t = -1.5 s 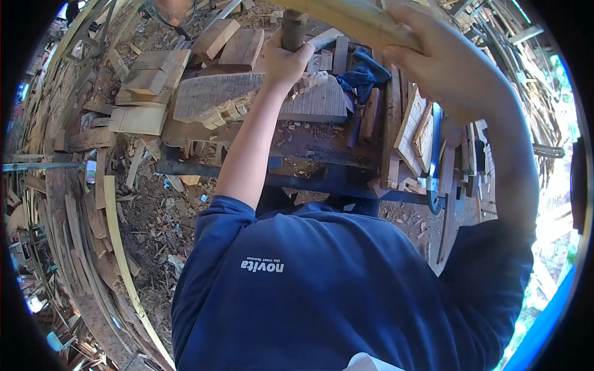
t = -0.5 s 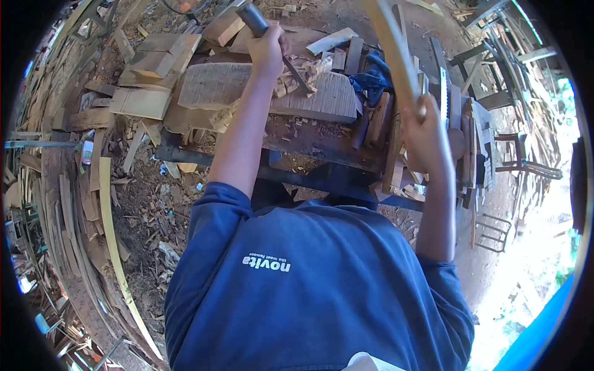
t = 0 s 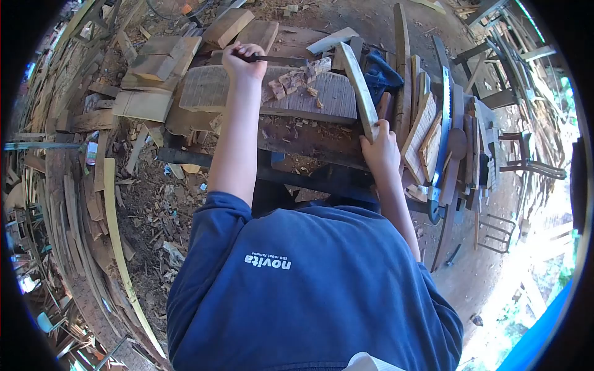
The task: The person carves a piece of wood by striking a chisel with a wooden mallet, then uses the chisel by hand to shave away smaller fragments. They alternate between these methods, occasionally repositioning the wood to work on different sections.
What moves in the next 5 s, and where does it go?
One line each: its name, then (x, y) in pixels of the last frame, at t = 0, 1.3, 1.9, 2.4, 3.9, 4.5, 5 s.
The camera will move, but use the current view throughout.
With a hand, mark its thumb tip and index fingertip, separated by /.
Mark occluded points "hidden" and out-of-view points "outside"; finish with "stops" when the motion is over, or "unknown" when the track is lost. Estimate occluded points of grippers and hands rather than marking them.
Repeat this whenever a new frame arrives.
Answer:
wood-handled chisel: (260, 58) (251, 79) (256, 80) (261, 79) stops
long wooden stick mallet: (360, 89) (371, 100) stops
left hand: (237, 41)/(234, 50) (236, 52)/(232, 62) (254, 55)/(248, 61) (261, 52)/(255, 59) (266, 51)/(260, 57) stops
right hand: (365, 138)/(379, 127) (309, 85)/(297, 70) (313, 90)/(309, 68) (308, 96)/(312, 85) (307, 91)/(313, 90) (300, 86)/(308, 95) (304, 89)/(308, 99)

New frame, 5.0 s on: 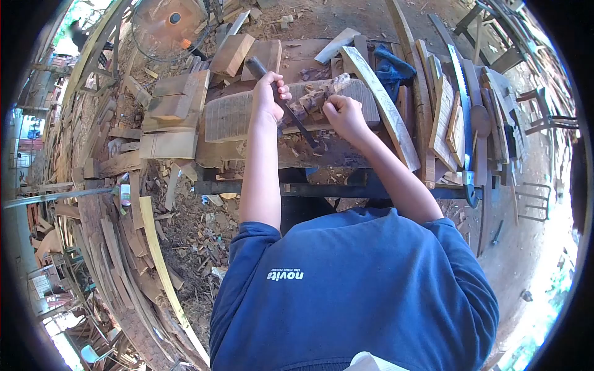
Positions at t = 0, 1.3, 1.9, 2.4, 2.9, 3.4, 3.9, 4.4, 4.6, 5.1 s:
wood-handled chisel: (280, 100) (301, 58) (307, 48) (307, 41) (316, 39) (313, 38) (314, 41) (308, 36) (311, 36) (312, 39)
long wooden stick mallet: (384, 102) (384, 102) (384, 102) (384, 102) (386, 98) hidden hidden outside outside outside
left hand: (279, 74)/(275, 79) (320, 47)/(310, 48) (325, 41)/(318, 39) (324, 38)/(320, 34) (332, 37)/(327, 37) (325, 36)/(325, 43) (329, 37)/(326, 41) (326, 40)/(321, 38) (326, 37)/(321, 38) (330, 43)/(324, 40)
right hand: (323, 103)/(329, 112) (334, 107)/(337, 90) (332, 103)/(336, 85) (355, 99)/(359, 79) (386, 141)/(392, 105) unknown

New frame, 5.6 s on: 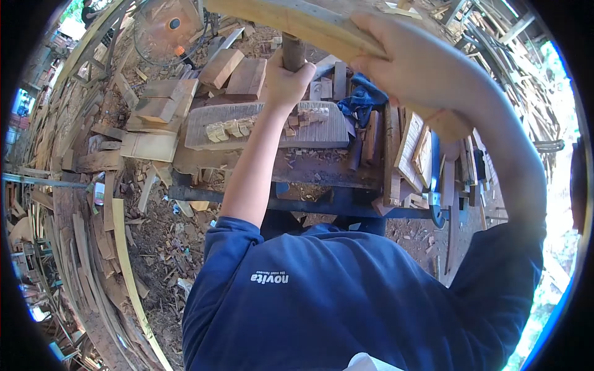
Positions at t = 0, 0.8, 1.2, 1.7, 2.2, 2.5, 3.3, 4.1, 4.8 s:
wood-handled chisel: (293, 61) (294, 58) (293, 57) (294, 75) (292, 63) (296, 60) (280, 66) (294, 79) (311, 80)
long wooden stick mallet: (320, 28) (400, 27) (374, 37) (349, 116) stops
left hand: (308, 63)/(305, 67) (306, 60)/(304, 63) (309, 61)/(303, 58) (298, 77)/(299, 76) (270, 110)/(266, 114) (266, 112)/(265, 116) stops
right hand: (353, 62)/(350, 32) outside (372, 59)/(377, 44) (341, 114)/(357, 88) (280, 10)/(287, 24) (289, 5)/(302, 12) (266, 13)/(275, 23) (275, 49)/(281, 50) (321, 23)/(333, 31)

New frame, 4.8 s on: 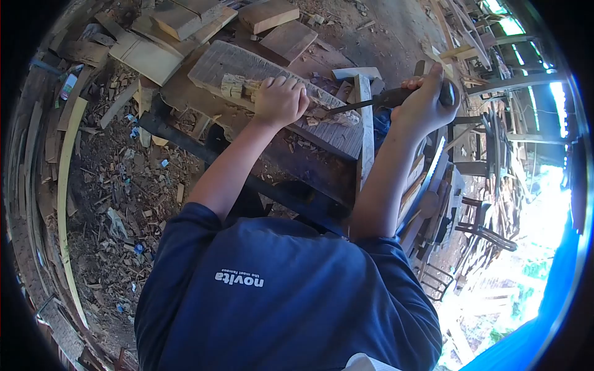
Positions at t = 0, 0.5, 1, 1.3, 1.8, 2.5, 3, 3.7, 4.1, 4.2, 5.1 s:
wood-handled chisel: (385, 99) (391, 110) (391, 117) (393, 120) (389, 118) (398, 72) (362, 87) (385, 62) (403, 60) (408, 65) (404, 70)
long wooden stick mallet: (367, 134) (367, 134) (367, 134) (367, 134) (367, 134) (367, 134) (367, 134) (371, 140) (546, 149) (570, 166) (532, 149)
notched, partly carved piece of wood: (291, 101) (293, 101) (293, 102) (292, 102) (289, 101) (305, 112) stops
left hand: (302, 92)/(298, 92) (303, 93)/(299, 92) (303, 94)/(298, 92) (302, 92)/(298, 92) (302, 92)/(297, 92) (325, 73)/(320, 69) (413, 63)/(406, 61) (424, 65)/(405, 72) (434, 80)/(415, 79) (435, 86)/(417, 84) (430, 88)/(417, 85)
right hand: (436, 64)/(438, 77) (444, 83)/(448, 100) (452, 105)/(448, 117) (457, 112)/(449, 122) (454, 108)/(445, 118) (389, 44)/(423, 60) (386, 111)/(397, 96) (363, 168)/(387, 141) (528, 190)/(545, 162) (555, 181)/(567, 158) (518, 159)/(529, 125)

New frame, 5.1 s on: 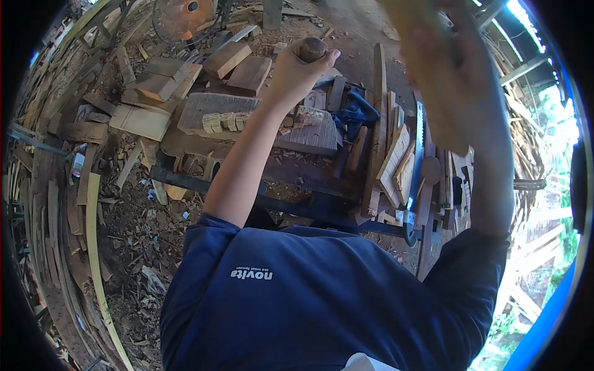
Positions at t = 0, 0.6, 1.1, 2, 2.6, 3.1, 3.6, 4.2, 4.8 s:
wood-handled chisel: (310, 53) (303, 65) (303, 79) (328, 91) (341, 131) (345, 104) (331, 108) (308, 95) (291, 84)
long wooden stick mallet: (422, 32) (413, 76) (351, 135) (341, 140) stops
notched, partly carved piece of wood: (255, 122) (293, 118) (303, 119) (270, 117) (271, 118) (265, 115) (262, 118) stops
left hand: (336, 55)/(328, 58) (327, 53)/(317, 62) (317, 48)/(308, 53) (255, 86)/(248, 88) (253, 93)/(245, 86) (291, 108)/(287, 99) (289, 109)/(282, 111) (279, 105)/(281, 105) (279, 106)/(281, 105)
right hand: (398, 46)/(400, 16) (412, 90)/(418, 77) (356, 160)/(364, 152) (343, 54)/(337, 62) (381, 132)/(382, 129) (407, 74)/(408, 76) (371, 87)/(377, 87) (345, 67)/(340, 69) (316, 48)/(307, 56)

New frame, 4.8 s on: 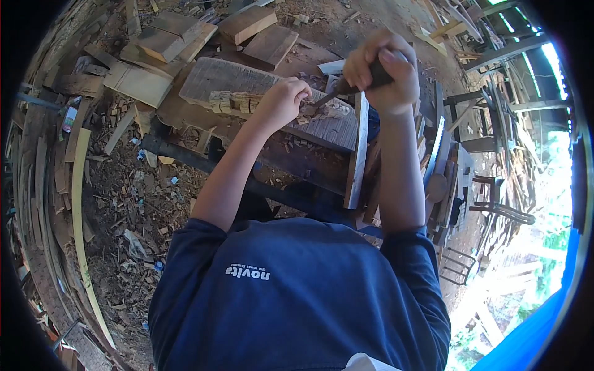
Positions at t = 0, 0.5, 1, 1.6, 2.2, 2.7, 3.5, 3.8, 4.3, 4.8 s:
wood-handled chisel: (345, 86) (341, 66) (334, 48) (323, 47) (339, 58) (327, 48) (345, 43) (359, 70) (373, 83) (359, 87)
left hand: (305, 93)/(307, 92) (287, 77)/(281, 78) (277, 80)/(269, 94) (276, 79)/(269, 94) (278, 77)/(270, 93) (278, 78)/(270, 92) stops
right hand: (390, 54)/(373, 57) (368, 10)/(357, 21) outside/(343, 1) outside/(325, 1) (366, 6)/(362, 20) outside/(334, 3) (339, 60)/(330, 46) (408, 31)/(392, 36) (423, 52)/(415, 57) (398, 52)/(391, 60)

